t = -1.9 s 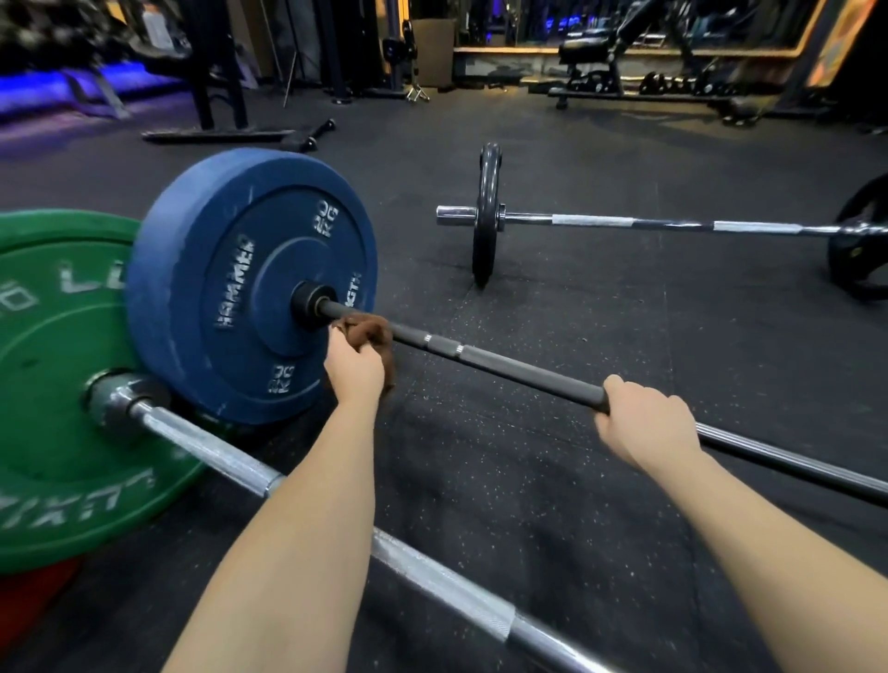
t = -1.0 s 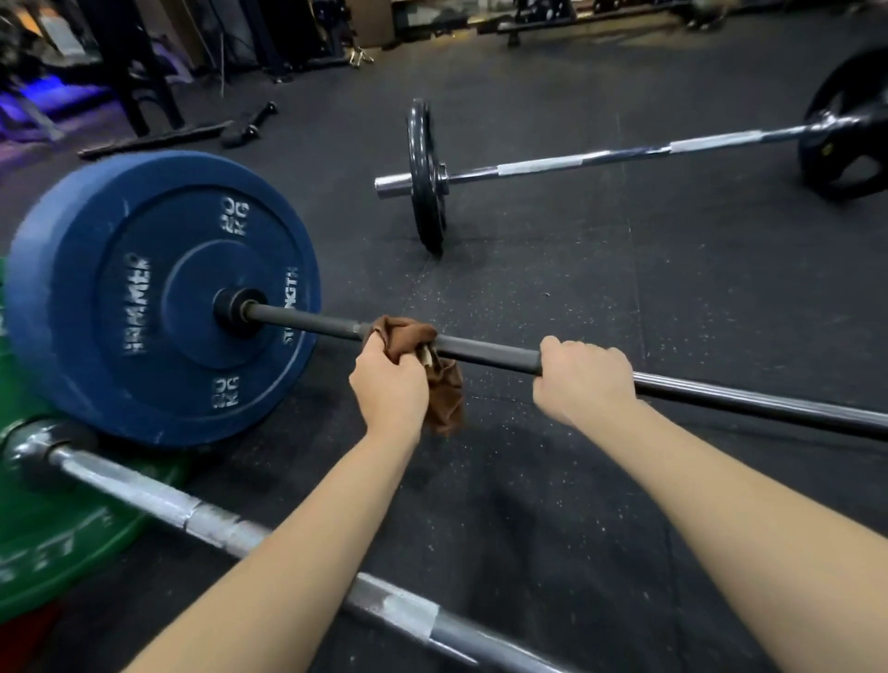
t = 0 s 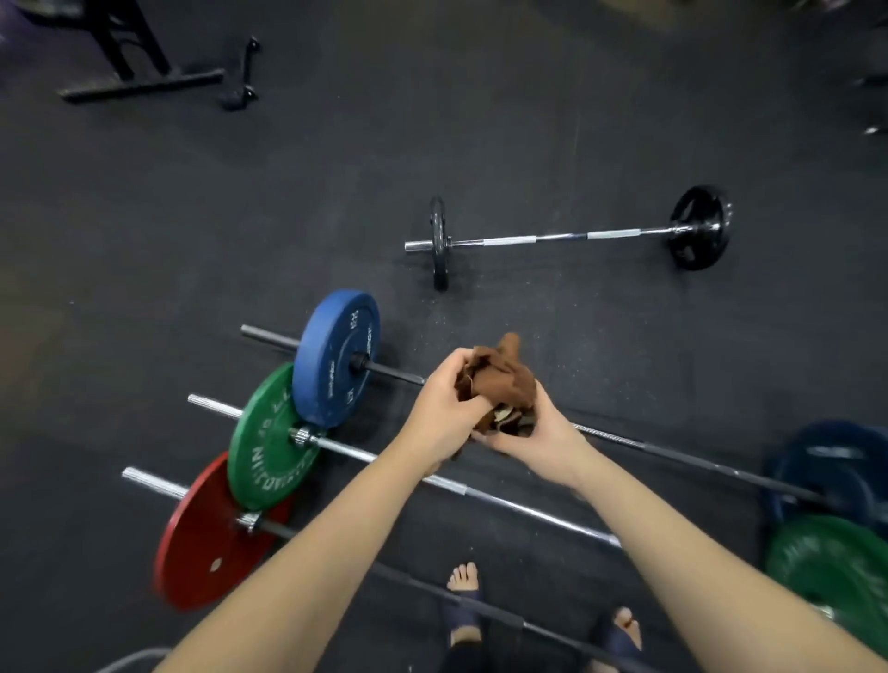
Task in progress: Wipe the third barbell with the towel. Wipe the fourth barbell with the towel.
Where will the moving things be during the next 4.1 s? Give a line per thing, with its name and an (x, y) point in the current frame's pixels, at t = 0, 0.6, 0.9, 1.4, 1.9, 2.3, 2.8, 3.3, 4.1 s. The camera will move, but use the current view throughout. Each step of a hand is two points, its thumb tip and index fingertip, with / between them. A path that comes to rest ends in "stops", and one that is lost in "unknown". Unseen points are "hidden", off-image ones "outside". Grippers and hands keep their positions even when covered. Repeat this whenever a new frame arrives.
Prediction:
brown towel: (499, 384) (470, 419) (545, 357) (535, 146) (530, 167) (471, 154) (415, 204) (434, 299) (401, 374)
left hand: (500, 393)/(498, 365) (467, 424)/(479, 381) (516, 317)/(549, 310) (431, 152)/(450, 164) (405, 233)/(411, 233) (381, 296)/(378, 301) (393, 307)/(394, 307) (463, 361)/(467, 360) (466, 410)/(480, 402)
right hand: (478, 437)/(502, 367) (459, 438)/(448, 402) (536, 363)/(537, 325) (533, 140)/(525, 136) (532, 169)/(519, 164) (474, 156)/(460, 154) (418, 203)/(406, 210) (434, 296)/(428, 307) (394, 382)/(394, 384)

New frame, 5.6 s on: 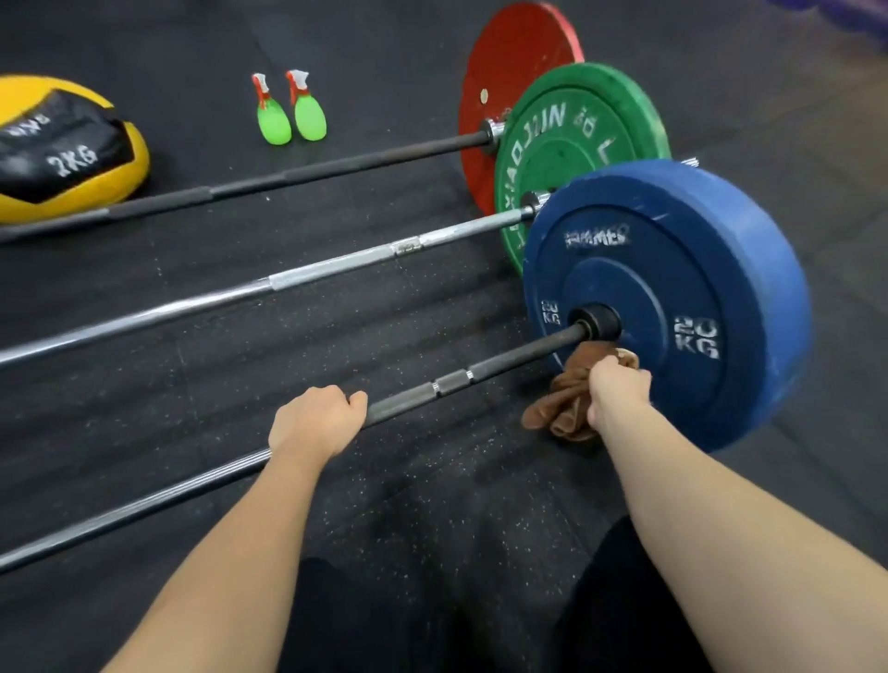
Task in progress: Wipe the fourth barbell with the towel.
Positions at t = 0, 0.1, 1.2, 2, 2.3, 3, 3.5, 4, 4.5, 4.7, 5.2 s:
brown towel: (574, 391) (557, 385) (502, 390) (494, 394) (488, 398) (482, 391) (491, 390) (452, 387) (435, 406) (443, 400) (443, 409)
right hand: (610, 351)/(618, 362) (594, 345)/(598, 349) (556, 317)/(557, 324) (566, 311)/(559, 320) (553, 313)/(550, 327) (521, 320)/(517, 331) (539, 321)/(547, 341) (471, 337)/(487, 352) (439, 364)/(459, 373) (448, 360)/(465, 358) (439, 384)/(449, 376)

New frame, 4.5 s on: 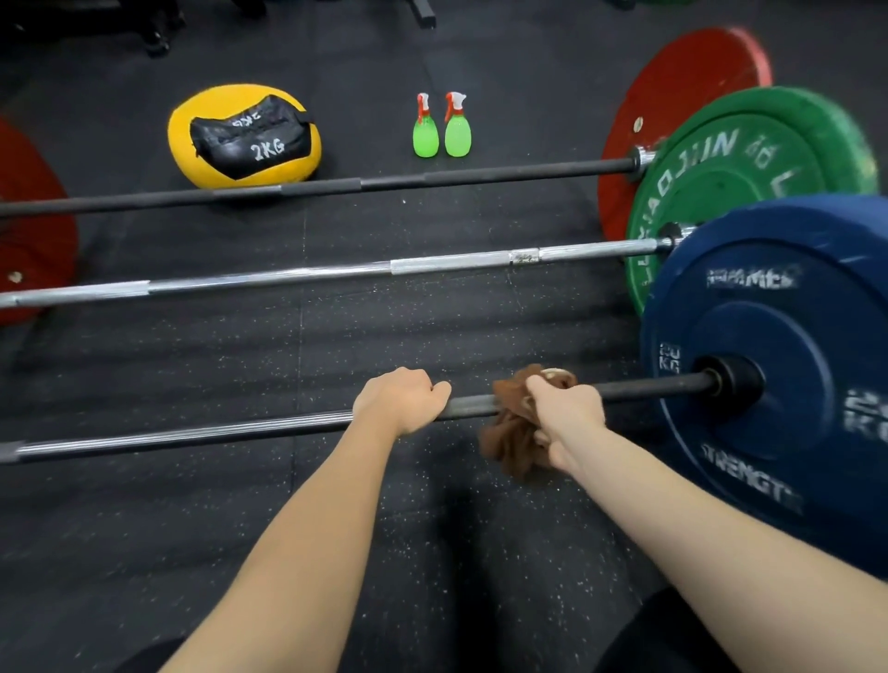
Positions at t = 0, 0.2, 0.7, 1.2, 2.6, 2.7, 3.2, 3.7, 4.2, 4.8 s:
brown towel: (518, 419) (528, 414) (526, 422) (487, 428) (446, 430) (442, 429) (419, 427) (384, 439) (360, 395) (363, 407)
left hand: (434, 382)/(413, 412) (431, 383)/(410, 411) (442, 379)/(426, 395) (328, 433)/(334, 401) (327, 429)/(332, 402) (326, 429)/(330, 405) (323, 427)/(327, 404) (323, 430)/(330, 412) (316, 378)/(306, 409) (375, 368)/(348, 383)
right hand: (532, 375)/(551, 392) (543, 373)/(562, 377) (528, 396)/(540, 390) (485, 406)/(508, 394) (434, 386)/(445, 372) (441, 387)/(449, 375) (423, 399)/(426, 387) (383, 414)/(386, 401) (381, 332)/(378, 338) (367, 401)/(363, 393)

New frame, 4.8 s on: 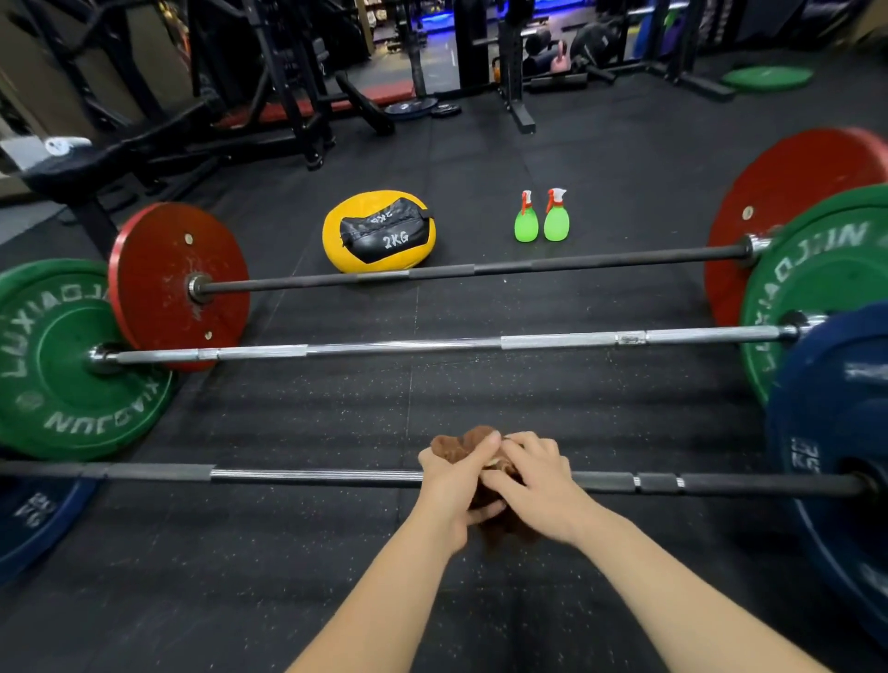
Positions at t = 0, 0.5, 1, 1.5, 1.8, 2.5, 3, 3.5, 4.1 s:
brown towel: (483, 469) (424, 466) (443, 470) (401, 476) (446, 475) (447, 473) (414, 478) (331, 467) (353, 468)
left hand: (497, 435)/(469, 446) (422, 443)/(388, 444) (472, 487)/(448, 444) (435, 476)/(412, 446) (463, 483)/(445, 459) (451, 482)/(434, 455) (419, 492)/(406, 461) (346, 473)/(319, 449) (363, 480)/(338, 453)
right hand: (488, 463)/(483, 456) (516, 487)/(537, 475) (517, 487)/(540, 473) (516, 487)/(540, 473) (516, 488)/(539, 472) (517, 488)/(543, 473) (515, 489)/(546, 475) (516, 488)/(543, 471) (514, 488)/(540, 469)

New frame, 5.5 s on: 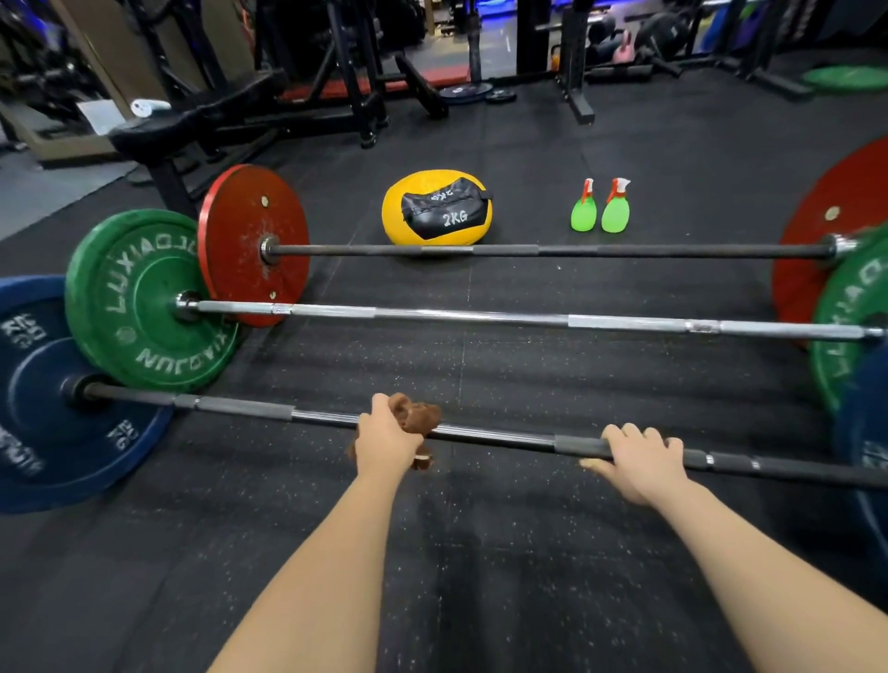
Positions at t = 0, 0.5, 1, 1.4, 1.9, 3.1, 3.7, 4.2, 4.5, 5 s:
brown towel: (411, 422) (426, 422) (428, 423) (416, 427) (330, 430) (292, 415) (281, 408) (250, 406) (282, 410) (254, 403)
left hand: (417, 438)/(397, 406) (419, 437)/(406, 408) (421, 437)/(407, 413) (419, 432)/(401, 401) (338, 436)/(317, 419) (307, 427)/(286, 412) (288, 400)/(276, 403) (262, 400)/(242, 402) (291, 406)/(270, 402) (262, 402)/(239, 394)
right hand: (581, 456)/(608, 445) (576, 458)/(602, 444) (480, 443)/(500, 427) (487, 441)/(501, 427) (477, 449)/(503, 433) (343, 425)/(353, 422) (338, 422)/(347, 418) (337, 422)/(348, 419) (334, 424)/(348, 419) (329, 426)/(346, 421)

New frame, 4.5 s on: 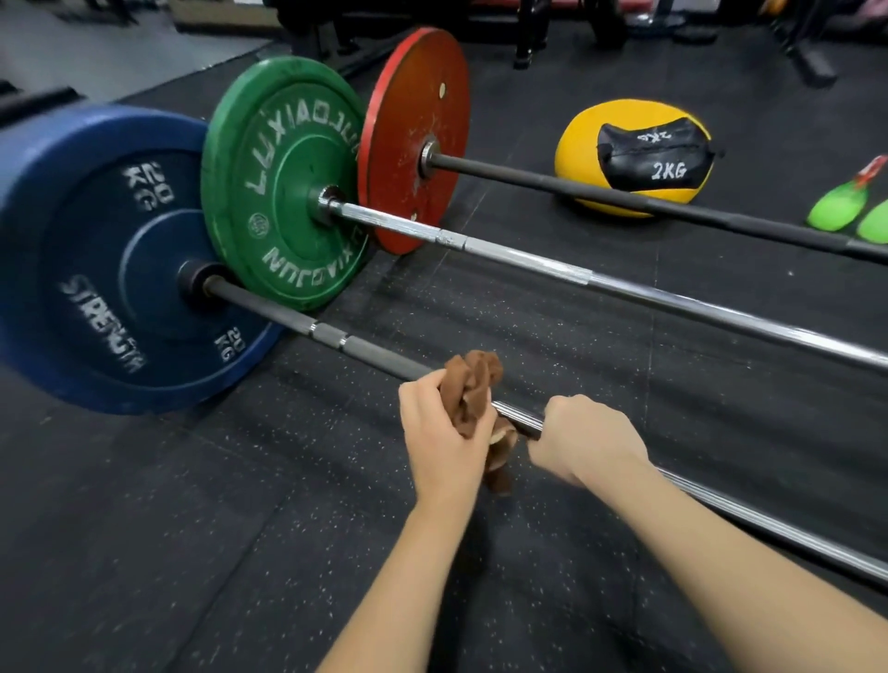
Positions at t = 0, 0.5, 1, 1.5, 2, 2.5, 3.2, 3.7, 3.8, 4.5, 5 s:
brown towel: (475, 397) (431, 372) (365, 332) (352, 349) (390, 366) (320, 315) (250, 297) (325, 333) (296, 309) (240, 295) (297, 329)
left hand: (489, 394)/(460, 380) (442, 372)/(415, 353) (373, 335)/(345, 324) (358, 340)/(333, 332) (392, 357)/(371, 345) (328, 318)/(298, 304) (258, 297)/(236, 298) (328, 326)/(309, 316) (304, 312)/(281, 303) (251, 293)/(229, 291) (290, 317)/(270, 312)
right hand: (533, 433)/(553, 431) (525, 433)/(547, 432) (455, 404)/(481, 399) (457, 399)/(480, 401) (462, 398)/(480, 401) (459, 403)/(486, 401) (396, 372)/(416, 369) stops

